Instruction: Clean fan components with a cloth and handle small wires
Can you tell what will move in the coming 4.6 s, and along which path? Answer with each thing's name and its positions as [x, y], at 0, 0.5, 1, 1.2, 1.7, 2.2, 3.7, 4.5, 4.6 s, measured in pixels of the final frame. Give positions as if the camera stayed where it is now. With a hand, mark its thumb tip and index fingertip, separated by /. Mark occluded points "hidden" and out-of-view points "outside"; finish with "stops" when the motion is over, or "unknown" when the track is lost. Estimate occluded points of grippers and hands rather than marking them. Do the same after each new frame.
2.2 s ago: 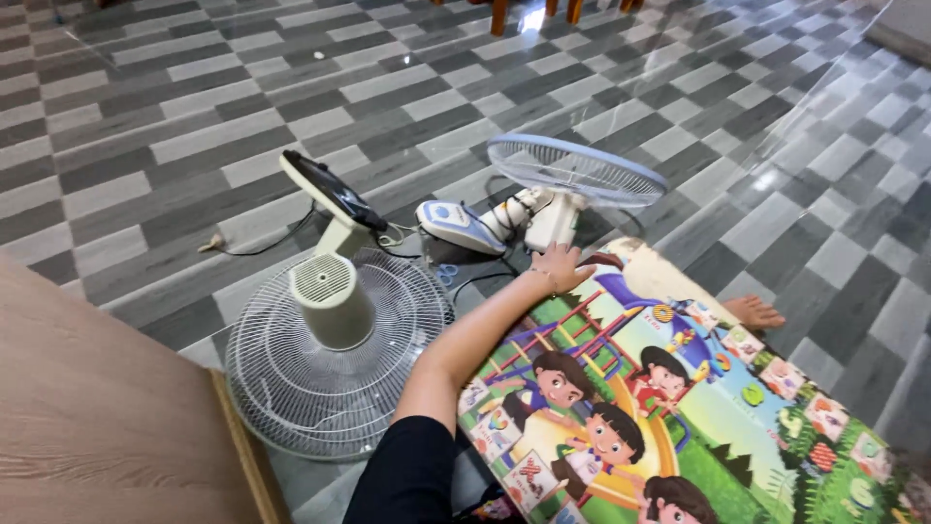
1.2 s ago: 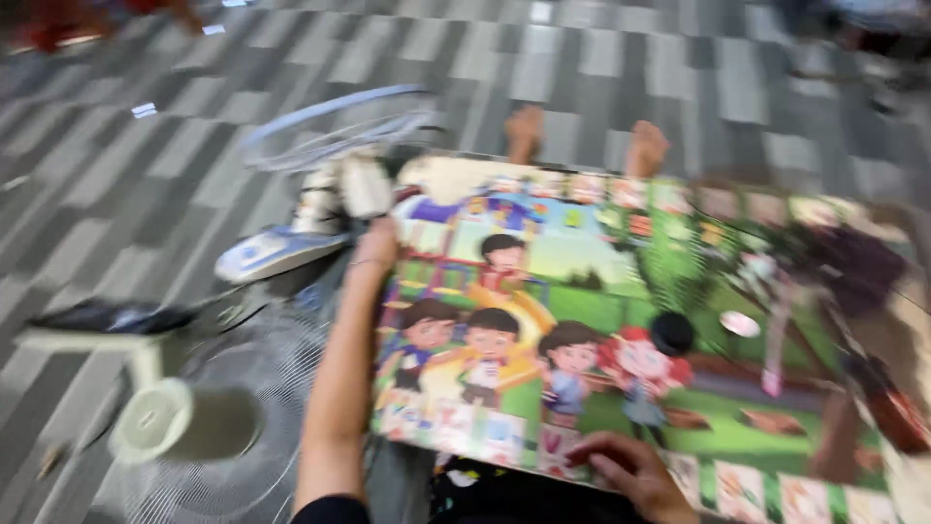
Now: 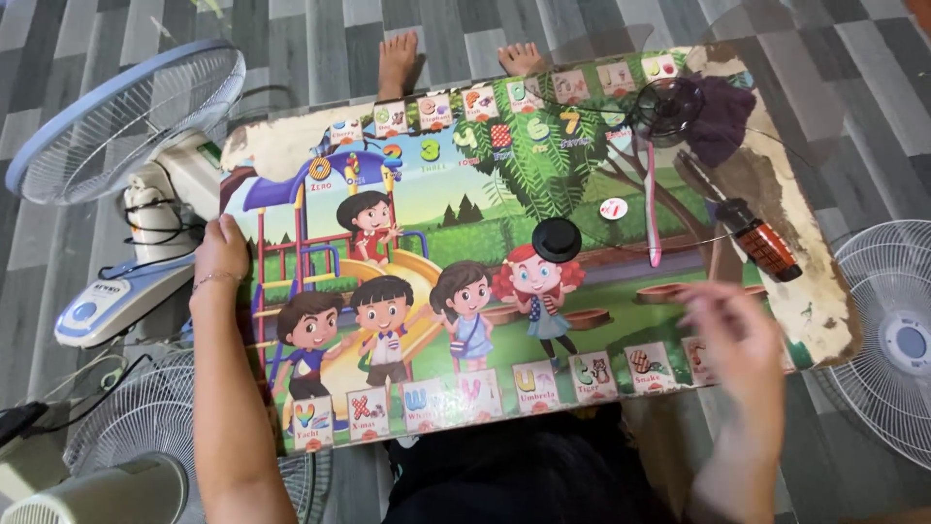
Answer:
purple cloth: [717, 118] [717, 118] [717, 118] [717, 118] [797, 135] [789, 261] [576, 304] [569, 295] [577, 295]
round black fan knob: [556, 240] [556, 240] [556, 240] [556, 240] [556, 240] [556, 240] [461, 291] [454, 290] [452, 289]
transparent fan blade with dark hub: [663, 111] [671, 107] [599, 113] stops
left hand: [226, 213]/[227, 229] [232, 215]/[232, 237] [227, 219]/[225, 237] [228, 219]/[225, 234] [224, 219]/[211, 228] [462, 310]/[474, 270] [485, 306]/[477, 237] [470, 301]/[470, 239] [469, 302]/[470, 239]
right hand: [694, 301]/[684, 294] [688, 236]/[693, 192] [712, 207]/[693, 194] [754, 158]/[761, 159] [851, 118]/[871, 108] [862, 229]/[864, 207] [496, 286]/[499, 247] [471, 331]/[473, 279] [472, 323]/[479, 271]

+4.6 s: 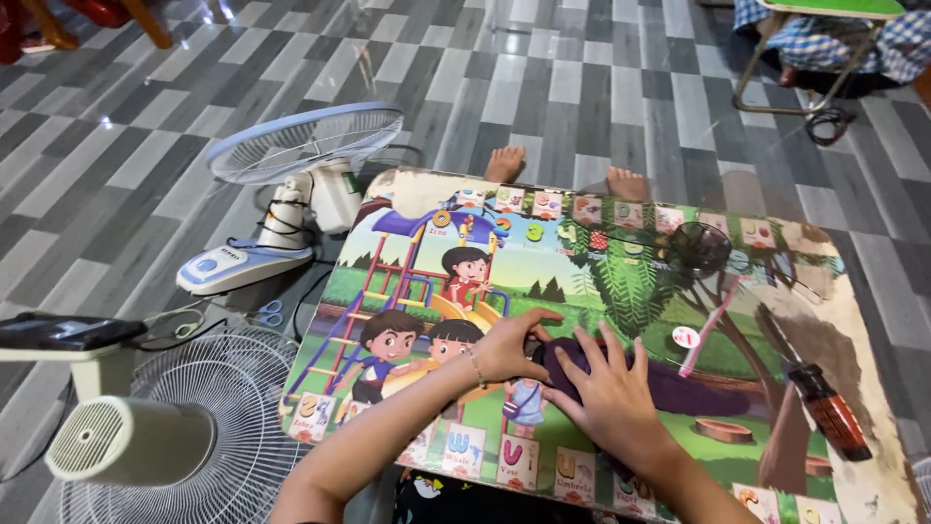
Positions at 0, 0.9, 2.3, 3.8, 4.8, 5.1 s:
left hand: [542, 376]/[559, 321] [537, 377]/[553, 324] [536, 376]/[553, 333] [539, 385]/[559, 332] [534, 379]/[552, 353] [554, 383]/[557, 352]
right hand: [543, 395]/[561, 350] [540, 392]/[552, 361] [528, 393]/[552, 361] [537, 389]/[569, 365] [542, 401]/[576, 373] [540, 396]/[576, 365]

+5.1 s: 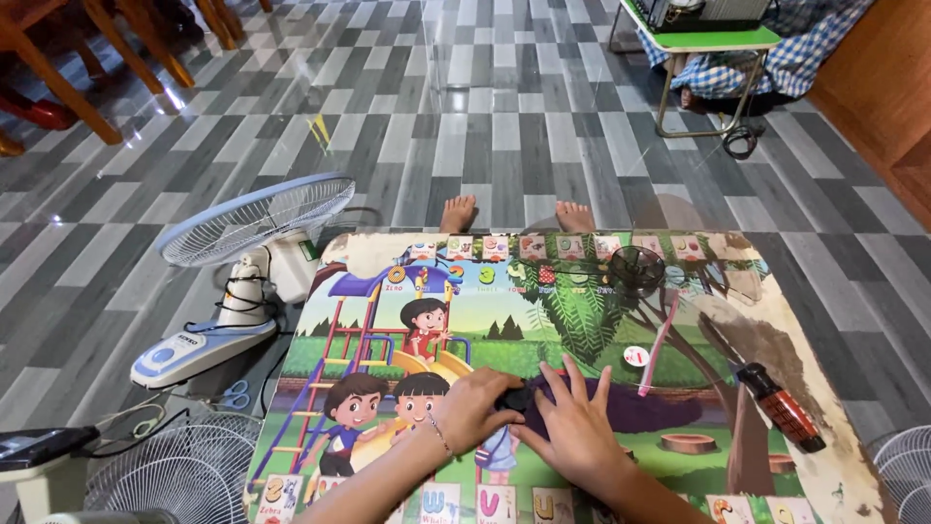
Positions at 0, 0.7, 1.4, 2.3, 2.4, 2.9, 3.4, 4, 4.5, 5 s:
purple cloth: [626, 408] [631, 409] [623, 410] [623, 412] [624, 413] [620, 407] [621, 410] [628, 412] [599, 394] [574, 380]
round black fan knob: [516, 399] [516, 389] [516, 395] [521, 408] [522, 410] [514, 396] [514, 408] [510, 390] [524, 376] [535, 398]
left hand: [519, 417]/[517, 384] [502, 401]/[513, 367] [508, 406]/[512, 370] [519, 426]/[512, 401] [517, 425]/[514, 403] [510, 404]/[514, 374] [505, 421]/[527, 381] [507, 400]/[502, 375] [531, 389]/[524, 366] [525, 395]/[538, 377]

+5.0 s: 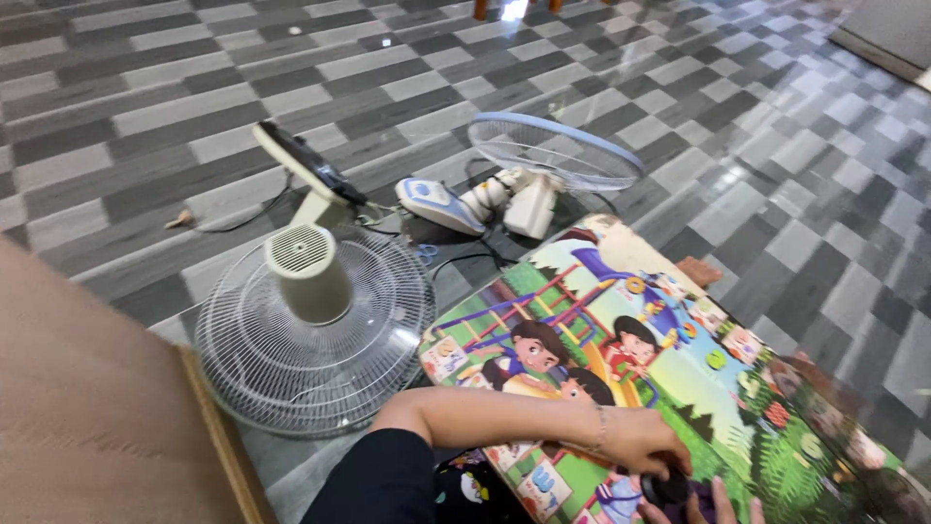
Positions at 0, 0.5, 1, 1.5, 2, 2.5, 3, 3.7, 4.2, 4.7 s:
purple cloth: [706, 504] outside outside outside outside outside outside outside outside outside
round black fan knob: [666, 486] [650, 473] [650, 465] [643, 475] [654, 459] [657, 448] [645, 476] [651, 454] [651, 474] [633, 470]
left hand: [658, 474]/[684, 472] [640, 487]/[672, 458] [639, 466]/[670, 434] [646, 487]/[668, 458] [656, 477]/[669, 442] [645, 443]/[675, 439] [647, 493]/[665, 464] [651, 469]/[675, 427] [647, 489]/[674, 459] [628, 487]/[656, 446]
right hand: [646, 508]/[696, 489] [622, 517]/[662, 502] [624, 520]/[672, 496] [621, 504]/[675, 470] [617, 505]/[672, 480] [621, 504]/[674, 477] [625, 501]/[668, 474] [628, 499]/[675, 478] [625, 501]/[677, 480] [635, 503]/[674, 476]

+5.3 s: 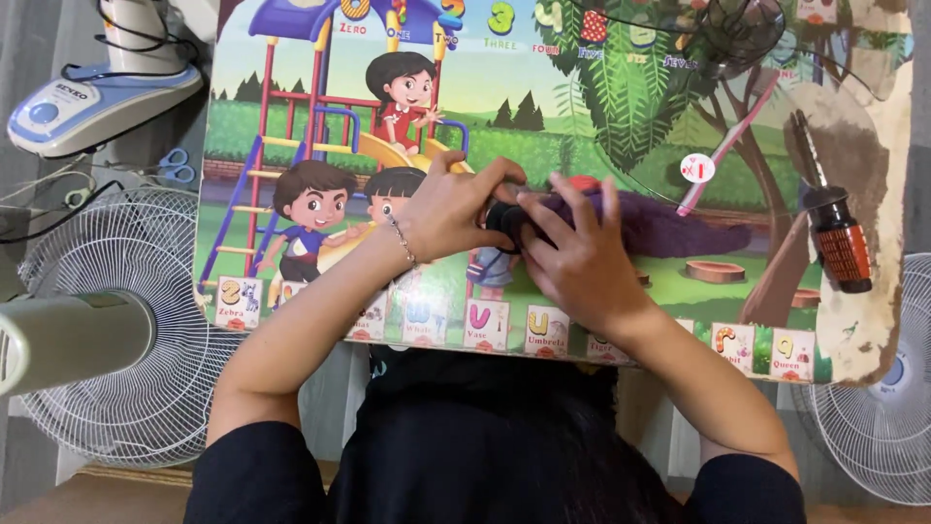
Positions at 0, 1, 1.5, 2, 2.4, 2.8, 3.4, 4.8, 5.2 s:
purple cloth: [640, 230] [620, 242] [620, 242] [620, 242] [645, 240] [639, 236] [627, 237] [618, 242] [616, 236]
round black fan knob: [506, 221] [494, 202] [494, 202] [494, 202] [510, 212] [495, 209] [488, 208] [488, 205] [483, 198]

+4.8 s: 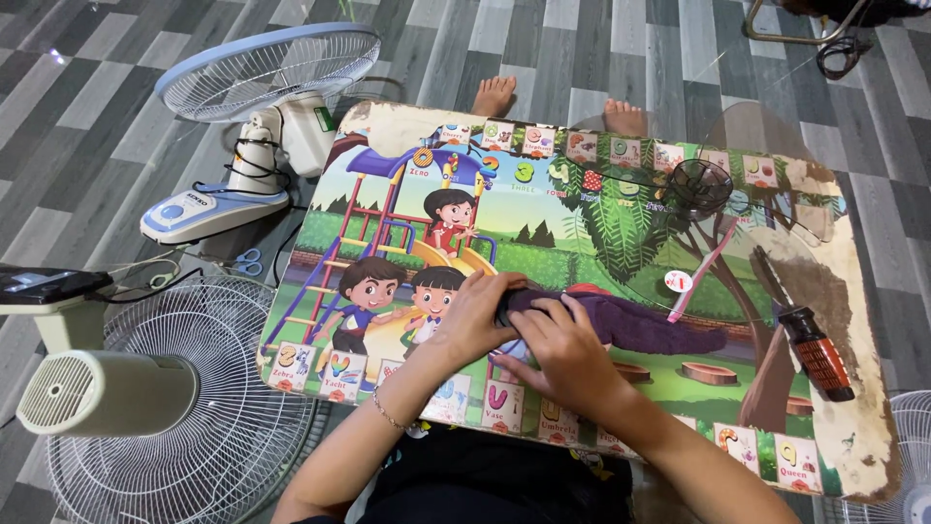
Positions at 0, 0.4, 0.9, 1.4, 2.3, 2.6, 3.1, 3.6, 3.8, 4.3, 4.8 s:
round black fan knob: [509, 307] [506, 301] [513, 303] [511, 305] [513, 303] [515, 313] [508, 306] [511, 314] [512, 310] [512, 322] [506, 329]
left hand: [519, 335]/[522, 279] [516, 330]/[514, 269] [517, 332]/[514, 270] [512, 334]/[516, 282] [518, 320]/[523, 282] [516, 327]/[528, 293] [523, 322]/[516, 285] [527, 332]/[517, 294] [528, 327]/[514, 294] [513, 343]/[520, 308] [516, 353]/[514, 310]
right hand: [494, 355]/[510, 314] [491, 363]/[514, 293] [502, 342]/[530, 297] [496, 354]/[529, 290] [499, 359]/[533, 286] [499, 360]/[531, 281] [503, 356]/[532, 281] [500, 359]/[531, 284] [500, 355]/[531, 282] [495, 365]/[528, 282] [498, 369]/[523, 289]

